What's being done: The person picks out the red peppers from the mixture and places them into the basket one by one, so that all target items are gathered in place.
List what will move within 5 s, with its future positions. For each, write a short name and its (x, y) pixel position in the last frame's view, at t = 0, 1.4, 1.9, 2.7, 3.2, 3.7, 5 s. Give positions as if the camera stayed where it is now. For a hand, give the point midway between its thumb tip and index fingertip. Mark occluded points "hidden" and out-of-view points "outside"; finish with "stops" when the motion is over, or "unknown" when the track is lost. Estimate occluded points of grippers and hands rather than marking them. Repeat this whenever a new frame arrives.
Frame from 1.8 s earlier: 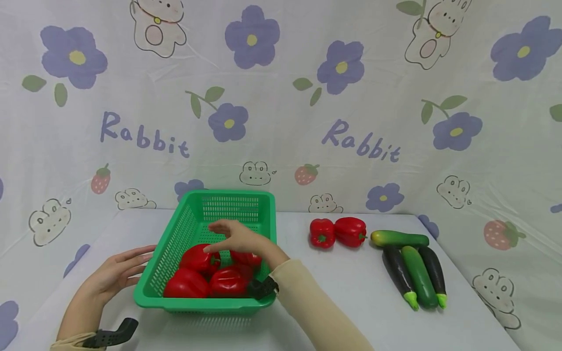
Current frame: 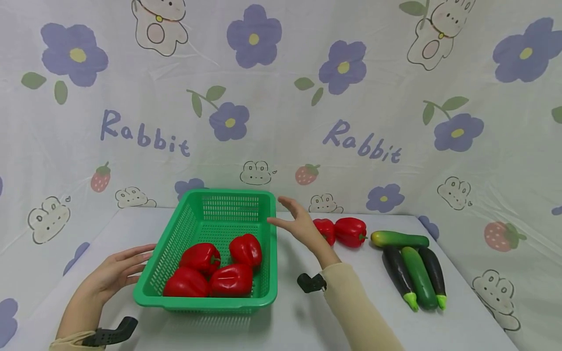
red bell pepper: (325, 231) (325, 231) (320, 232) (319, 232) (320, 233) (314, 223) (272, 193)
right hand: (280, 205) (322, 213) (323, 217) (324, 222) (324, 224) (318, 216) (280, 189)

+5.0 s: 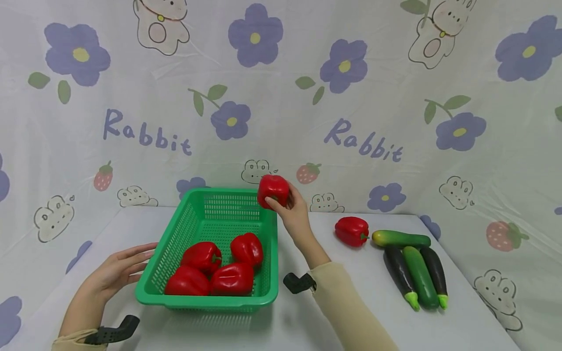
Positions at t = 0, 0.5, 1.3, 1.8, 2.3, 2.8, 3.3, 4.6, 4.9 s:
red bell pepper: (273, 192) (256, 191) (244, 209) (245, 216) (245, 217) (247, 212) (248, 211) (236, 218) (227, 227)
right hand: (281, 188) (264, 188) (253, 201) (254, 208) (257, 208) (258, 211) (258, 214) (252, 198) (260, 190)

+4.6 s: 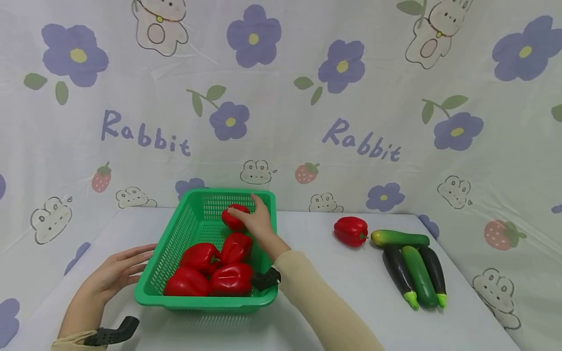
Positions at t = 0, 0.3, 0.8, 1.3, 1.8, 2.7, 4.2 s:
red bell pepper: (235, 217) (227, 227) (227, 227) (227, 227) (227, 227) (227, 227) hidden
red bell pepper: (350, 231) (350, 231) (350, 231) (350, 231) (349, 229) (326, 211) (221, 227)
right hand: (251, 198) (259, 190) (290, 185) (327, 196) (351, 214) (330, 201) (231, 211)

